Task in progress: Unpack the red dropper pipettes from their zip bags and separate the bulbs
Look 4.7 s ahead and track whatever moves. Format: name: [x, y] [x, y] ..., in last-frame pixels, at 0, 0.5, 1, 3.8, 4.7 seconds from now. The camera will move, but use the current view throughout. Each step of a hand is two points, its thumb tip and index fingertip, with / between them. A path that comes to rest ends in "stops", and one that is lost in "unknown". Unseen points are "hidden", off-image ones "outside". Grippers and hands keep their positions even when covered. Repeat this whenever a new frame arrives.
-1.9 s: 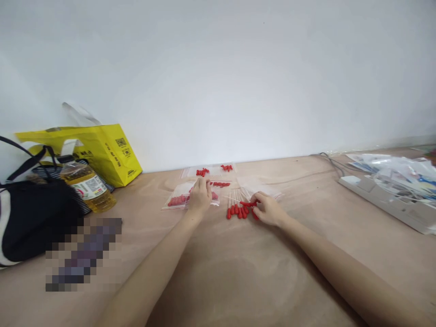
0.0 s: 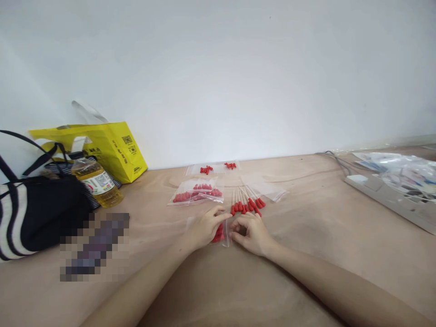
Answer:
clear zip bag: [208, 230] [209, 230] [210, 230] [215, 239] [217, 234]
left hand: [218, 221]/[232, 218] [224, 222]/[232, 226] [223, 223]/[235, 224] [226, 226]/[235, 221] [214, 243]/[218, 225]

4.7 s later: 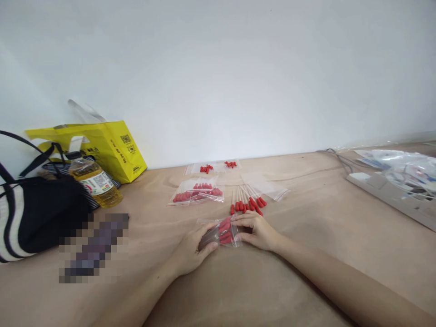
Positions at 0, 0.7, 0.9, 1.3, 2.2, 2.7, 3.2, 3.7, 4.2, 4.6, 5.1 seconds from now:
bunch of red-bulb droppers: [223, 234] [227, 238] [231, 238] [233, 236] [243, 222] [261, 188] [237, 202] [234, 203] hidden hidden hidden
red-bulb glass dropper: hidden hidden hidden hidden [220, 228] [220, 228] [220, 228] [220, 228] [220, 228] [221, 229] [257, 192]
right hand: [234, 239]/[229, 226] [230, 253]/[228, 235] [230, 253]/[228, 237] [234, 249]/[232, 233] [248, 230]/[246, 220] [260, 191]/[261, 188] [237, 203]/[234, 201] [233, 208]/[229, 195] [237, 225]/[234, 223] [229, 228]/[231, 224] [265, 190]/[270, 189]

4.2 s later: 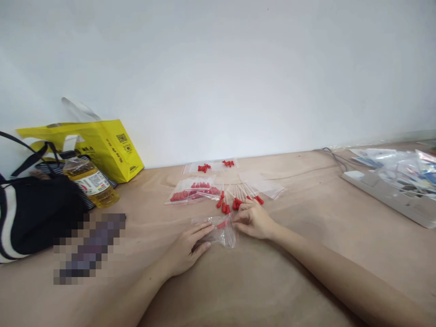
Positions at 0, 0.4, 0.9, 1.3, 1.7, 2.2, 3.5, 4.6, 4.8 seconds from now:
clear zip bag: [215, 231] [215, 230] [215, 230] [216, 231] [215, 231] [246, 185] [264, 181] stops
clear zip bag: hidden hidden hidden hidden hidden hidden [197, 189] [183, 202] [200, 224]
red-bulb glass dropper: [217, 227] [218, 228] [254, 191] [248, 202] hidden hidden hidden hidden hidden
bunch of red-bulb droppers: hidden hidden hidden hidden hidden hidden hidden [191, 197] [211, 220]
bunch of red-bulb droppers: hidden hidden hidden hidden hidden hidden hidden [186, 206] [203, 231]
left hand: [209, 243]/[216, 227] [209, 244]/[217, 226] [209, 244]/[215, 227] [209, 242]/[215, 227] [205, 241]/[216, 225] [206, 222]/[210, 213] [224, 197]/[222, 199] [189, 204]/[188, 208] [212, 218]/[208, 228]
right hand: [235, 224]/[232, 222] [226, 227]/[228, 223] [262, 189]/[267, 188] [251, 210]/[248, 209] [237, 232]/[229, 232] [266, 192]/[265, 193] [272, 187]/[272, 187] [246, 211]/[242, 204] [248, 208]/[244, 206]

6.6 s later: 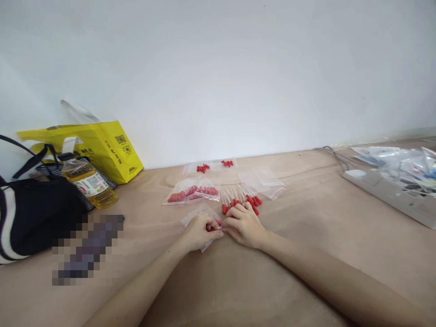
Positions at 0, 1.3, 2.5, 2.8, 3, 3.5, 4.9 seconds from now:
clear zip bag: [203, 226] [202, 224] [208, 232] [207, 233] [208, 233] stops
bunch of red-bulb droppers: [213, 223] [215, 223] [214, 229] [213, 229] [214, 231] [216, 233] [219, 232]
left hand: [222, 234]/[217, 235] [221, 232]/[217, 238] [210, 229]/[214, 223] [204, 245]/[209, 221] [206, 248]/[211, 225] stops
right hand: [225, 227]/[223, 226] [226, 229]/[226, 232] [229, 238]/[231, 238] [230, 241]/[226, 240] [229, 233]/[223, 233] [224, 251]/[221, 228] [221, 249]/[223, 229]

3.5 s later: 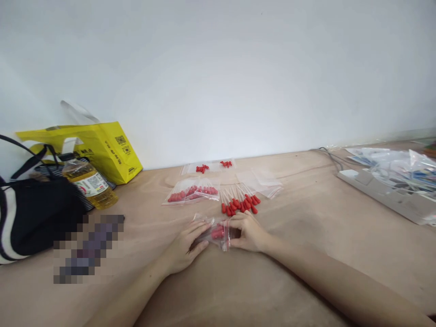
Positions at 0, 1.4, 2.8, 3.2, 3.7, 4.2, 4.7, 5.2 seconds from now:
bunch of red-bulb droppers: [216, 231] [219, 230] [235, 228] [248, 211] [242, 197] [237, 201] hidden hidden
bunch of red-bulb droppers: [215, 237] [216, 239] [223, 236] [223, 236] [223, 236] [223, 236] [222, 236] [226, 235]
right hand: [224, 248]/[220, 226] [221, 247]/[223, 227] [237, 238]/[231, 233] [248, 218]/[246, 215] [244, 198]/[239, 197] [235, 204]/[238, 205] [231, 242]/[226, 228] [229, 243]/[228, 235]

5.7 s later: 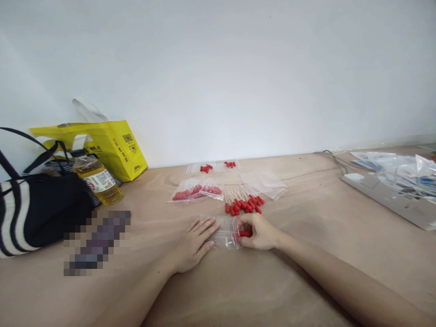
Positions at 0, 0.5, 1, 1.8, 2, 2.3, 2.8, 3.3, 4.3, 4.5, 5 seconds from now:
clear zip bag: [218, 232] [217, 231] [216, 231] [209, 227] [209, 227] [209, 227] [209, 227] [202, 237] [264, 182] [262, 182] [266, 184]
zip bag of red droppers: [209, 190] [209, 190] [209, 190] [210, 189] [202, 180] [188, 176] [192, 211] [194, 211] [197, 210] [197, 211] [202, 219]
bunch of red-bulb droppers: [238, 233] [241, 234] [254, 207] [242, 192] [232, 197] [222, 198] [219, 203] stops
right hand: [242, 241]/[240, 237] [245, 242]/[243, 238] [255, 210]/[253, 207] [242, 193]/[241, 190] [231, 197]/[226, 195] [221, 202]/[216, 201] [214, 214]/[214, 207] [215, 228]/[227, 222] [277, 182]/[281, 187] [271, 188]/[276, 189] [226, 231]/[222, 229]

